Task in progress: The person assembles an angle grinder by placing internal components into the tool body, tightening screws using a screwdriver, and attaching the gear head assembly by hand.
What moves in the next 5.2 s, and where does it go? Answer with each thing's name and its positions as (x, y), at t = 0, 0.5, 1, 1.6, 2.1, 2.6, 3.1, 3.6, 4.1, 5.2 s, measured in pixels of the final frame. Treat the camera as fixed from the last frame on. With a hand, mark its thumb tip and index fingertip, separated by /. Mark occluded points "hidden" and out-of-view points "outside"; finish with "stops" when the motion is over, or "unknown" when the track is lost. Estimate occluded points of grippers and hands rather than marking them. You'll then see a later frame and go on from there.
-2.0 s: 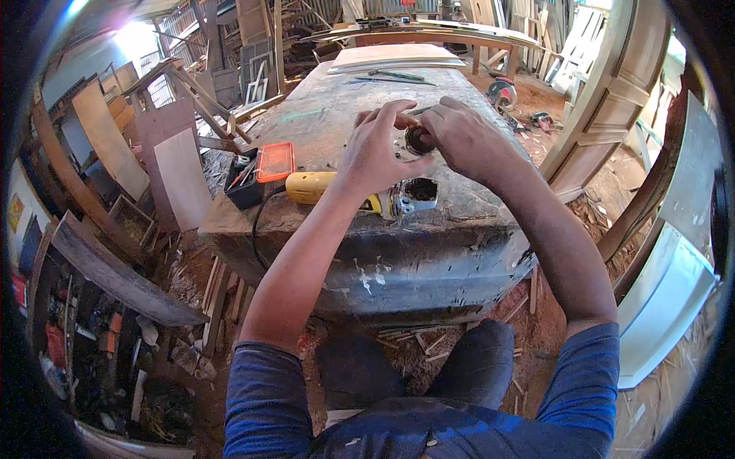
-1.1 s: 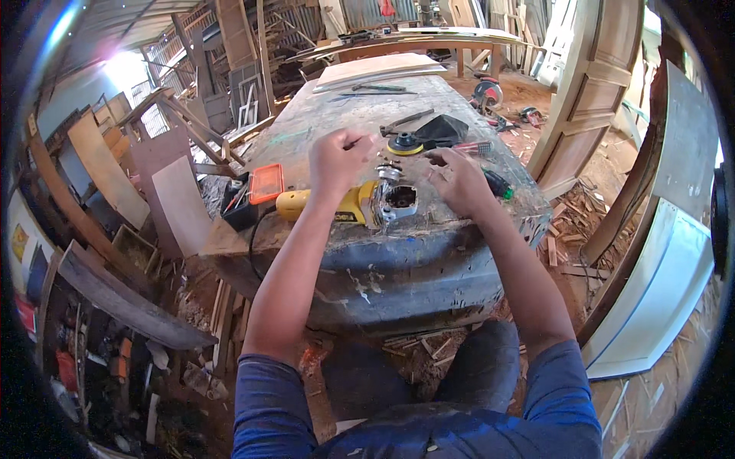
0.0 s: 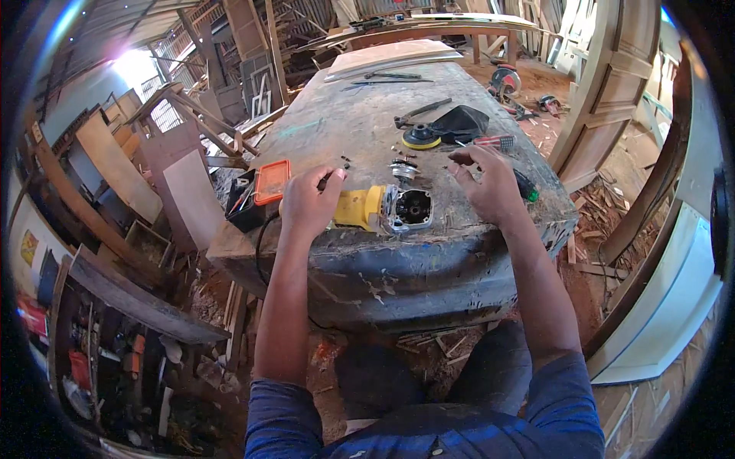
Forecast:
yellow angle grinder: (357, 208) (363, 205) (362, 201) (351, 196) (351, 199) (352, 216) (343, 217) stops
small carbon brush with spring: hidden hidden hidden hidden (337, 170) (335, 202) (331, 203) (327, 204) (324, 205) hidden
left hand: (341, 172)/(334, 173) (353, 171)/(344, 177) (341, 180)/(333, 185) (344, 160)/(325, 182) (307, 197)/(309, 195) (323, 231)/(318, 226) (322, 226)/(318, 217) (320, 224)/(316, 214) stops
right hand: (456, 169)/(457, 158) (444, 153)/(444, 146) (394, 150)/(393, 144) (385, 130)/(381, 121) (342, 169)/(339, 161) (351, 201)/(340, 193) (347, 208)/(327, 204) (343, 212)/(324, 207) (337, 203)/(323, 195) (334, 200)/(325, 197)

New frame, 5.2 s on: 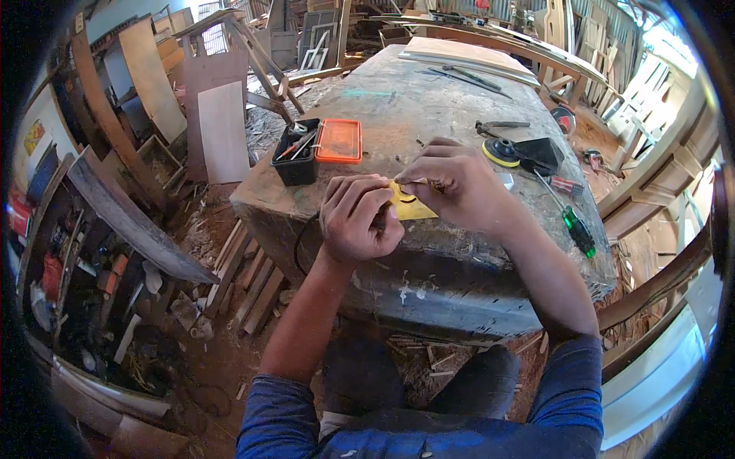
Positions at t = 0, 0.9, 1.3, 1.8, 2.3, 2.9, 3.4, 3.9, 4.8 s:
yellow angle grinder: (412, 204) (413, 202) (436, 191) (436, 193) (433, 194) (431, 199) (428, 198) (435, 192) (414, 199)
small black brush cap: hidden hidden hidden hidden hidden (415, 166) hidden hidden (473, 234)
left hand: (387, 204)/(387, 192) (389, 206)/(395, 177) (393, 203)/(399, 170) (395, 204)/(401, 176) (404, 203)/(403, 172) (400, 202)/(399, 176) (402, 203)/(403, 175) (400, 199)/(403, 171) (397, 180)/(394, 171)
right hand: (418, 188)/(410, 182) (405, 173)/(409, 163) (513, 104)/(517, 103) (438, 141)/(426, 139) (429, 152)/(424, 148) (426, 175)/(425, 164) (455, 196)/(455, 181) (472, 233)/(480, 217) (418, 178)/(419, 169)

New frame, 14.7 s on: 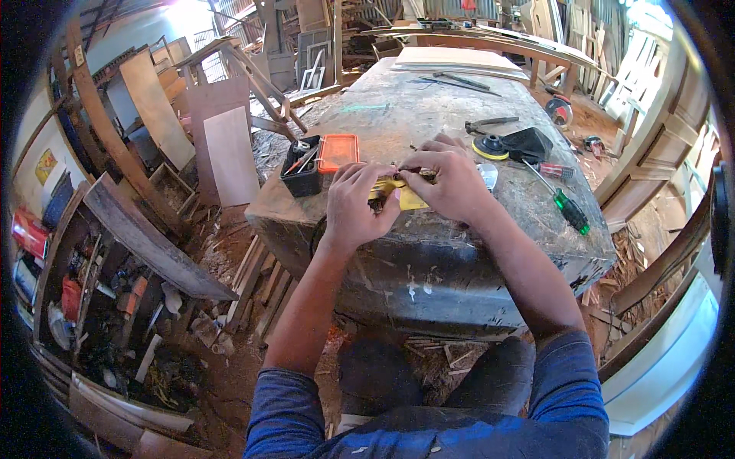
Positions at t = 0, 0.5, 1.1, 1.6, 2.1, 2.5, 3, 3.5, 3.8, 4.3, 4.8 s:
small carbon brush with spring: (397, 174) (395, 174) (399, 181) (403, 187) (407, 189) (400, 189) stops
left hand: (393, 190)/(390, 173) (396, 193)/(387, 174) (398, 203)/(388, 194) (400, 207)/(388, 201) (399, 211)/(386, 206) stops
right hand: (408, 178)/(409, 171) (411, 180)/(401, 172) (406, 183)/(417, 175) (416, 193)/(413, 181) (424, 193)/(417, 183) (419, 194)/(410, 183) stops

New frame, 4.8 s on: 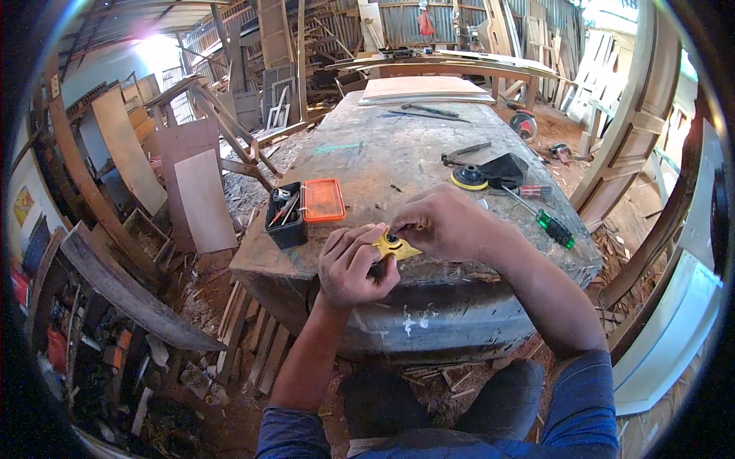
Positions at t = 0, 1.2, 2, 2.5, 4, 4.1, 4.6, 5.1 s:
yellow angle grinder: (402, 248) (389, 249) (396, 249) (396, 248) (418, 230) (416, 232) (409, 239) (403, 241)
left hand: (390, 255)/(376, 254) (390, 256)/(375, 256) (390, 255)/(376, 254) (389, 254)/(375, 256) (383, 246)/(385, 218) stops
right hand: (409, 236)/(399, 230) (396, 239)/(393, 231) (401, 241)/(396, 232) (409, 244)/(398, 235) (456, 254)/(454, 240) (444, 244)/(438, 228) (410, 226)/(402, 211) (405, 234)/(396, 216)

